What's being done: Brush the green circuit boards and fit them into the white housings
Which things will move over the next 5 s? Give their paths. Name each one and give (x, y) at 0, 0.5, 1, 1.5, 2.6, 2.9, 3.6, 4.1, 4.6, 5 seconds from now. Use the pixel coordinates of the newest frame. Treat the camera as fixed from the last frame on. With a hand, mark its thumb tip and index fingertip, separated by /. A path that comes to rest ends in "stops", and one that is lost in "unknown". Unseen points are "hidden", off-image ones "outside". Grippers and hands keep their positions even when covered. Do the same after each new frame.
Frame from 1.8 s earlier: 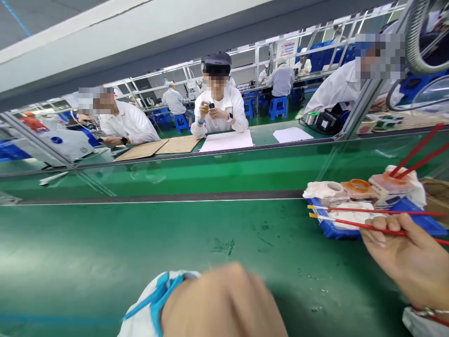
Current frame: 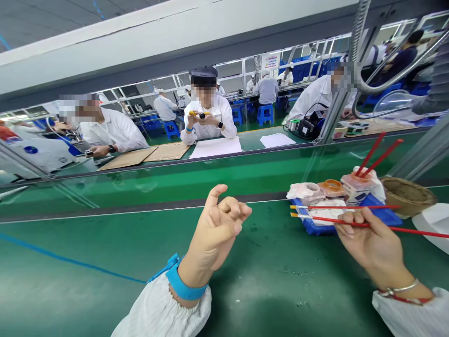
red-handled brush: (372, 226) (372, 226) (373, 226) (372, 225) (357, 226) (359, 225) (361, 225) (356, 225) (359, 225) (373, 222)
left hand: (243, 225)/(226, 192) (237, 231)/(220, 244) (256, 243)/(245, 226) (245, 230)/(231, 243) (237, 215)/(236, 224) (241, 213)/(242, 219) (240, 210)/(240, 222) (235, 207)/(236, 224) (238, 209)/(238, 216) (240, 209)/(240, 217)
right hand: (359, 210)/(362, 222) (359, 210)/(361, 222) (360, 209)/(363, 221) (359, 209)/(362, 221) (358, 211)/(362, 220) (357, 209)/(361, 221) (358, 208)/(359, 220) (357, 209)/(361, 222) (360, 210)/(363, 220) (373, 205)/(369, 218)

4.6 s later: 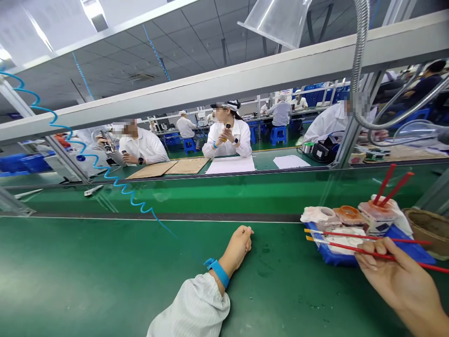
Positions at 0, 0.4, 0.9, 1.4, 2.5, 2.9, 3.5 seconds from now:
red-handled brush: (379, 256) (392, 253) (407, 249) outside (441, 264) outside (432, 259)
left hand: (251, 225)/(251, 232) (253, 225)/(253, 234) (255, 228)/(253, 227) (260, 230)/(255, 238) (260, 224)/(253, 238) stops
right hand: (378, 239)/(384, 251) (391, 235)/(388, 248) (422, 232)/(407, 246) outside (443, 241)/(428, 254) (445, 241)/(434, 257) (436, 242)/(433, 257)

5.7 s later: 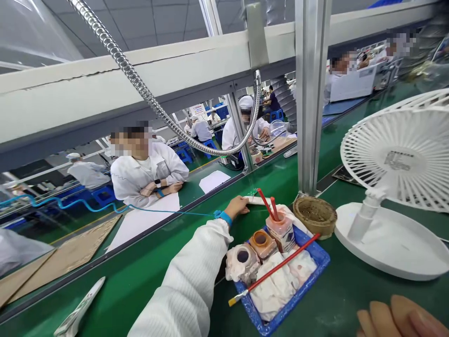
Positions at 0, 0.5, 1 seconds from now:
white plastic housing: hidden (211, 228) (189, 256)
green circuit board: hidden (221, 215) (203, 236)

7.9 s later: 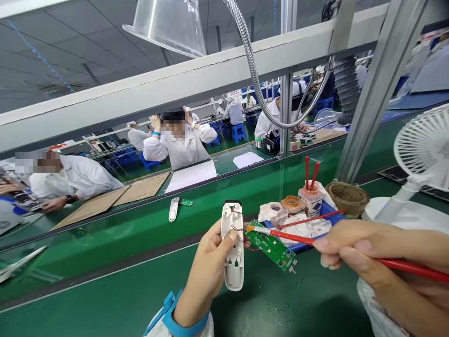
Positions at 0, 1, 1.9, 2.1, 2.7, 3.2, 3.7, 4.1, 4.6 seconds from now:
white plastic housing: (233, 245) (230, 247) (220, 244) (222, 247) (223, 243) (223, 223) stops
green circuit board: (272, 249) (270, 249) (250, 229) (254, 235) (257, 250) (247, 249) (243, 242) stops
left hand: (239, 230)/(241, 225) (235, 230)/(239, 226) (224, 220)/(228, 217) (227, 225)/(231, 221) (222, 235)/(210, 205) (218, 240)/(240, 220) (218, 239)/(235, 218) (233, 243)/(242, 220) (231, 233)/(238, 219)
right hand: (351, 246)/(340, 261) (346, 232)/(344, 244) (305, 229)/(321, 242) (299, 227)/(311, 242) (258, 238)/(241, 224) (240, 259)/(232, 237) (235, 243)/(234, 225) stops

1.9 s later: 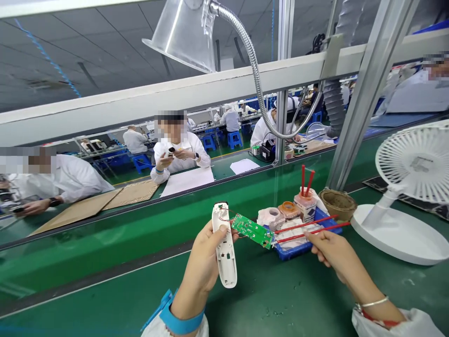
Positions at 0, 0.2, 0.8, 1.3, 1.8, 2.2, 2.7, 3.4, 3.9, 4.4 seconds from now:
white plastic housing: (224, 245) (227, 248) (227, 244) (226, 225) (225, 225) (229, 226) (227, 226) (231, 231) (241, 253) (243, 254)
green circuit board: (253, 231) (257, 237) (260, 251) (250, 251) (245, 244) (247, 244) (243, 244) (245, 240) (248, 239) (247, 242)
left hand: (228, 222)/(231, 220) (231, 227)/(235, 224) (227, 237)/(213, 209) (221, 242)/(242, 223) (220, 241)/(237, 221) (235, 245)/(243, 223) (232, 236)/(240, 222) (238, 236)/(235, 214) (234, 229)/(225, 212) (238, 230)/(227, 210)
right hand: (301, 233)/(315, 244) (295, 231)/(307, 244) (261, 239)/(244, 227) (244, 259)/(235, 239) (238, 245)/(236, 228) (238, 240)/(238, 229) (237, 242)/(237, 229) (240, 239)/(241, 219) stops

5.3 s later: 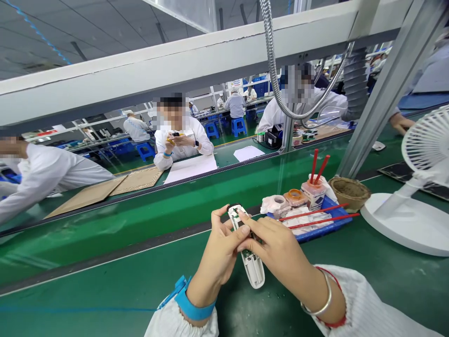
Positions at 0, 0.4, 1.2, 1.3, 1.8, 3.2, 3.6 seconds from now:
white plastic housing: (247, 247) (242, 238) (247, 246) (247, 246) (248, 246) (250, 251) (250, 249)
left hand: (247, 224)/(230, 207) (240, 219)/(225, 207) (240, 223)/(231, 202) (240, 224)/(232, 203) (240, 226)/(232, 205) (246, 227)/(239, 206) (243, 223)/(237, 205)
right hand: (243, 234)/(238, 213) (236, 235)/(245, 210) (235, 240)/(231, 237) (236, 240)/(233, 241) (238, 244)/(237, 248) (235, 249)/(237, 240) (237, 247)/(233, 237)

